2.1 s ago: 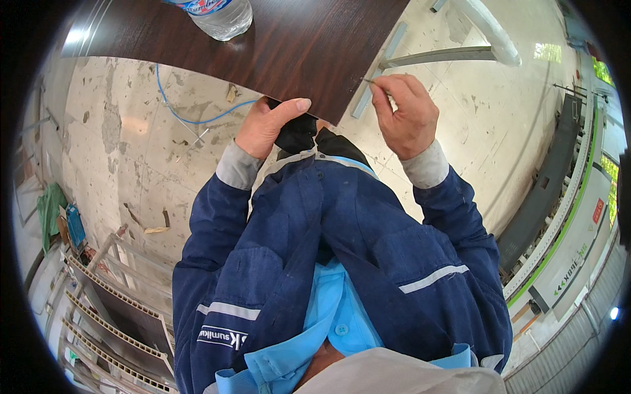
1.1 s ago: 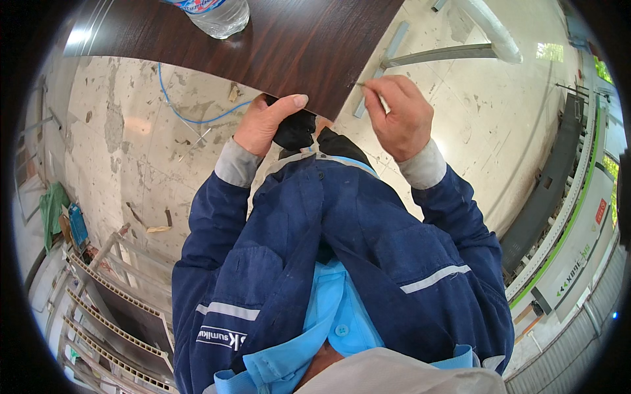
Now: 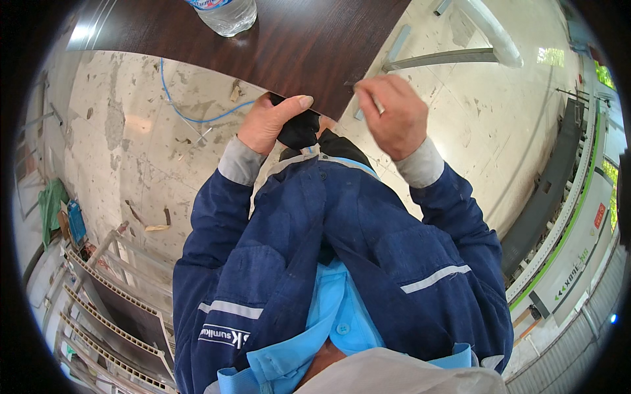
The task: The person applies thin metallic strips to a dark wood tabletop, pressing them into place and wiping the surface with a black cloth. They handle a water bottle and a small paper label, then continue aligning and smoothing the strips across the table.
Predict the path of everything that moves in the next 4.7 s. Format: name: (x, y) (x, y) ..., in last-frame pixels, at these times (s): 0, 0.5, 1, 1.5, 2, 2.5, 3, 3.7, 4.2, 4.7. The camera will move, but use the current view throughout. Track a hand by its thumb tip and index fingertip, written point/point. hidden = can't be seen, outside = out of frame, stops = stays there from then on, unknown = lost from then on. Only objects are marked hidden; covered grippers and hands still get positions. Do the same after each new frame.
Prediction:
black cloth: (299, 127) (339, 41) (380, 60) (260, 157) (313, 144) (332, 146) (294, 164) (291, 100) outside (207, 110)
metal utility blade: (352, 86) (419, 55) (442, 73) (425, 88) (418, 88) (391, 83) (354, 79) (427, 79) (459, 91) (459, 41)
left hand: (305, 97)/(307, 97) (367, 91)/(361, 44) (401, 37)/(405, 4) (278, 160)/(286, 150) (333, 115)/(325, 108) (349, 109)/(350, 110) (304, 171)/(306, 158) (335, 111)/(341, 66) (401, 17)/outside (219, 84)/(192, 74)
right hand: (365, 86)/(366, 81) (418, 63)/(421, 61) (442, 80)/(444, 77) (426, 91)/(424, 88) (417, 91)/(418, 86) (393, 87)/(394, 81) (365, 80)/(366, 74) (426, 86)/(426, 83) (460, 94)/(457, 92) (464, 9)/(458, 16)

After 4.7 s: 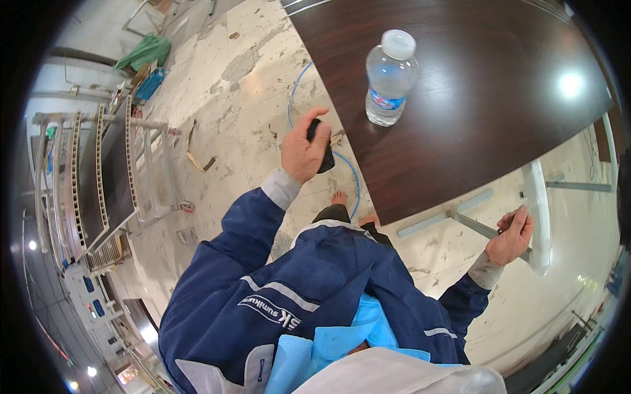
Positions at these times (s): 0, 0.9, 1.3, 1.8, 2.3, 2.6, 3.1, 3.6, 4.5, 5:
clear water bottle with blue label: (389, 82) (210, 117) (193, 132) (223, 93) (227, 55) (224, 41) (242, 24) (250, 14) (249, 0) outside
black cloth: (321, 148) (217, 146) (208, 154) (215, 117) (223, 81) (230, 61) (240, 44) (246, 35) (244, 18) hidden
metal utility blade: (501, 230) (416, 74) (362, 23) (362, 23) (362, 23) (362, 23) (362, 23) (362, 23) (365, 50) hidden
left hand: (341, 141)/(333, 117) (233, 122)/(229, 112) (213, 133)/(207, 129) (240, 101)/(235, 93) (244, 62)/(239, 57) (242, 49)/(238, 41) (255, 33)/(253, 26) (262, 25)/(262, 19) (259, 6)/(259, 5) outside
right hand: (523, 209)/(515, 212) (423, 79)/(425, 71) (320, 38)/(336, 15) (297, 18)/(296, 4) (293, 32)/(290, 24) (286, 34)/(303, 13) (286, 34)/(293, 12) (278, 39)/(286, 17) (362, 54)/(372, 51) (402, 15)/(415, 18)

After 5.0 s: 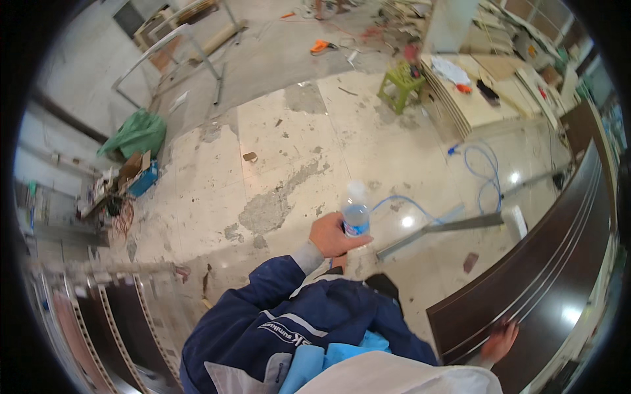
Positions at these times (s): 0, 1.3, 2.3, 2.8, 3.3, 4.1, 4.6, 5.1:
clear water bottle with blue label: (355, 214) (468, 102) (564, 114) (594, 121) (611, 174) (610, 194) stops
black cloth: hidden (459, 117) (560, 116) (590, 126) (608, 169) (605, 187) stops
metal utility blade: hidden (568, 184) (597, 216) (605, 204) (599, 190) (596, 177) stops
left hand: (366, 240)/(356, 223) (474, 115)/(465, 110) (565, 121)/(563, 119) (594, 129)/(595, 126) (608, 174)/(609, 178) (604, 190)/(606, 197) stops
right hand: (509, 327)/(514, 320) (568, 183)/(568, 180) (598, 214)/(598, 218) (604, 203)/(605, 205) (600, 188)/(599, 191) (596, 175)/(596, 176) stops

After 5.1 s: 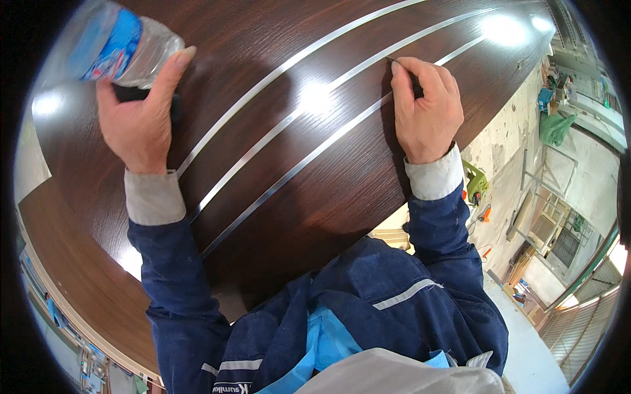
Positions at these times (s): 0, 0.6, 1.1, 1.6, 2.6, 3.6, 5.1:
clear water bottle with blue label: (113, 47) (137, 56) (141, 53) (142, 52) (135, 42) (136, 44) (121, 34)
black cloth: (141, 97) (155, 68) (155, 67) (157, 67) (154, 71) (155, 71) (213, 137)
metal utility blade: (393, 61) (410, 55) (401, 55) (402, 56) (407, 54) (407, 53) (449, 58)
left hand: (184, 55)/(132, 48) (196, 51)/(146, 29) (195, 53)/(148, 29) (197, 51)/(149, 30) (197, 57)/(148, 32) (198, 59)/(148, 32) (297, 156)/(307, 108)
right hand: (401, 68)/(405, 61) (411, 62)/(416, 55) (406, 62)/(409, 54) (405, 62)/(408, 55) (411, 61)/(414, 55) (410, 62)/(412, 54) (451, 64)/(454, 59)

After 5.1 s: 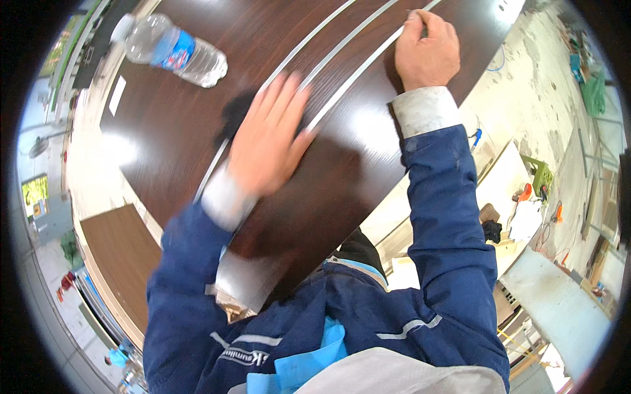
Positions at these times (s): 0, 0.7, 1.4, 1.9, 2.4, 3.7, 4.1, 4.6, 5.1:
black cloth: (243, 114) (170, 239) hidden hidden hidden (136, 83) (135, 84) (130, 92) (130, 92)
metal utility blade: (411, 13) (416, 7) (352, 99) (264, 205) (251, 226) (232, 272) (213, 261) (209, 252) (204, 261)
left hand: (313, 125)/(310, 83) (199, 227)/(184, 203) (159, 108)/(153, 91) unknown
right hand: (414, 16)/(418, 13) (413, 11)/(417, 5) (350, 105)/(358, 94) (265, 210)/(266, 204) (254, 232)/(254, 227) (234, 276)/(235, 276) (218, 269)/(215, 267) (214, 260)/(210, 258) (211, 269)/(206, 265)

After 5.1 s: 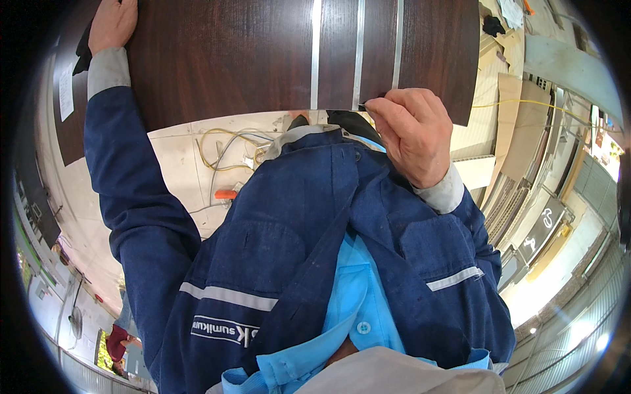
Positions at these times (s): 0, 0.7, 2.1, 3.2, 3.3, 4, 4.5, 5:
black cloth: (84, 49) (124, 22) outside outside outside hidden hidden hidden
metal utility blade: (363, 105) (409, 79) (509, 67) (533, 69) (534, 52) hidden hidden hidden
left hand: outside (201, 2)/outside outside outside outside unknown
right hand: (377, 112)/(375, 102) (416, 87)/(420, 78) (510, 71)/(509, 68) (535, 68)/(531, 64) (536, 53)/(532, 48) unknown

